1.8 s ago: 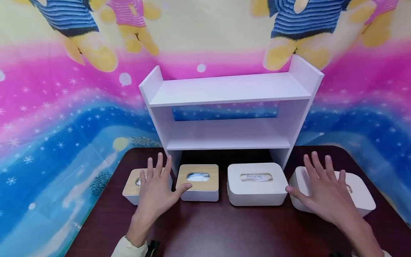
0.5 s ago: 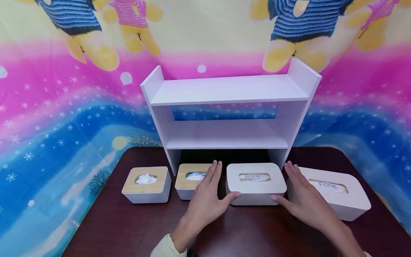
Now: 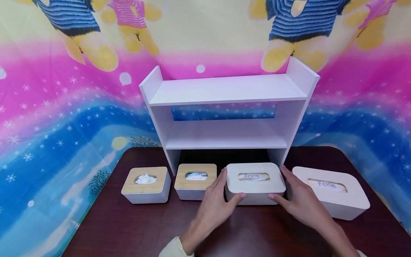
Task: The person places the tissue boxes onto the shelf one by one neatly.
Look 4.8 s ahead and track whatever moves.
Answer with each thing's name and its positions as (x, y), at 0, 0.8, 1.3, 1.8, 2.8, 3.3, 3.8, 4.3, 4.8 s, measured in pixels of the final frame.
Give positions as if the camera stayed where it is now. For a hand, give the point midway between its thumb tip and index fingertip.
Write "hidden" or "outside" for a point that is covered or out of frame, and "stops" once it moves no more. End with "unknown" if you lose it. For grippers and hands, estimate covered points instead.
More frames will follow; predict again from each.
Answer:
large white tissue box: (255, 183) (255, 183) (255, 183) (255, 183) (255, 176) (257, 168) (258, 157) (261, 147) (256, 132)
left hand: (238, 180) (236, 185) (234, 186) (233, 185) (231, 177) (230, 169) (230, 156) (232, 147) (230, 131)
right hand: (277, 181) (280, 183) (281, 185) (280, 185) (284, 178) (288, 168) (291, 156) (296, 145) (289, 131)

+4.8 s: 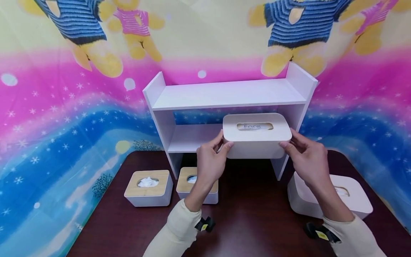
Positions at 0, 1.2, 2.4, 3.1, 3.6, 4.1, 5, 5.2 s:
left hand: (230, 134) (231, 126) (199, 149) (184, 168) (183, 180) (184, 184) stops
right hand: (288, 134) (284, 124) (286, 150) (250, 168) (229, 179) (218, 185) stops

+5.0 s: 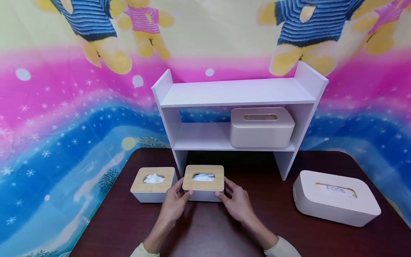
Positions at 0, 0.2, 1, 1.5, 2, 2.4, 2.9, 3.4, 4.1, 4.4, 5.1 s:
small tissue box with wooden lid: (204, 183) (204, 183) (204, 177) (201, 165) (200, 150) (200, 141) (200, 133) (199, 129) stops
left hand: (191, 184) (190, 184) (189, 177) (186, 164) (182, 149) (182, 140) (182, 131) (182, 127) (182, 127) (181, 131) (162, 153)
right hand: (221, 185) (222, 184) (223, 177) (222, 164) (221, 149) (222, 139) (220, 130) (217, 127) (218, 127) (219, 132) (203, 163)

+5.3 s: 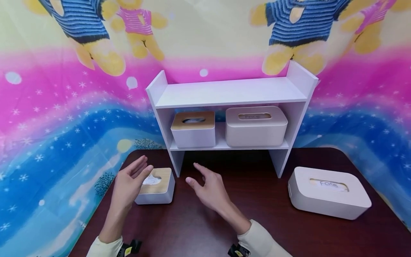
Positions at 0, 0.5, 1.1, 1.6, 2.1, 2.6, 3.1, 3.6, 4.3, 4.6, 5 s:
small tissue box with wooden lid: (154, 186) (154, 186) (153, 184) (151, 185) (156, 186) (164, 185) (182, 182) (198, 184) (211, 183) (212, 179) (211, 167)
left hand: (149, 160) (133, 173) (134, 188) (138, 189) (140, 191) (145, 191) (160, 187) (173, 184) (186, 181) (185, 176) (180, 162)
right hand: (192, 170) (182, 180) (170, 187) (167, 189) (172, 188) (179, 185) (195, 181) (210, 181) (223, 180) (224, 175) (222, 160)

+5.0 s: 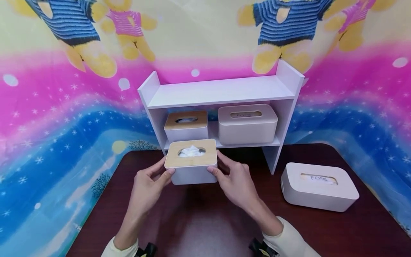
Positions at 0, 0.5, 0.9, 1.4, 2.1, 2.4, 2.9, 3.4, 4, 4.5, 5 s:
small tissue box with wooden lid: (191, 161) (187, 139) (183, 126) (179, 105) (178, 82) stops
left hand: (173, 161) (165, 137) (160, 121) (153, 98) (154, 74) (157, 70) (157, 71) (156, 74) (157, 101) (177, 135) (195, 153)
right hand: (214, 158) (211, 134) (208, 119) (204, 94) (200, 71) (201, 67) (200, 69) (204, 70) (235, 102) (259, 134) (272, 150)

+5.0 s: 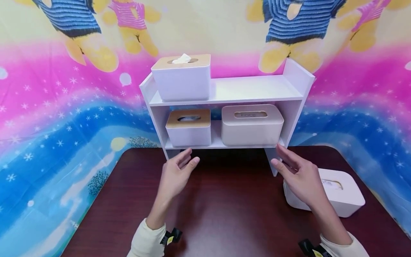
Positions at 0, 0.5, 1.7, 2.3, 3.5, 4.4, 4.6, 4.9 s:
large white tissue box: (328, 191) (328, 191) (328, 191) (326, 189) (329, 190) (304, 188) (293, 183) (274, 178)
left hand: (197, 153) (211, 161) (269, 175) (292, 187) (300, 188) (275, 183) (264, 179) (247, 175)
right hand: (278, 153) (289, 161) (353, 177) (361, 193) (353, 195) (330, 190) (318, 185) (298, 177)

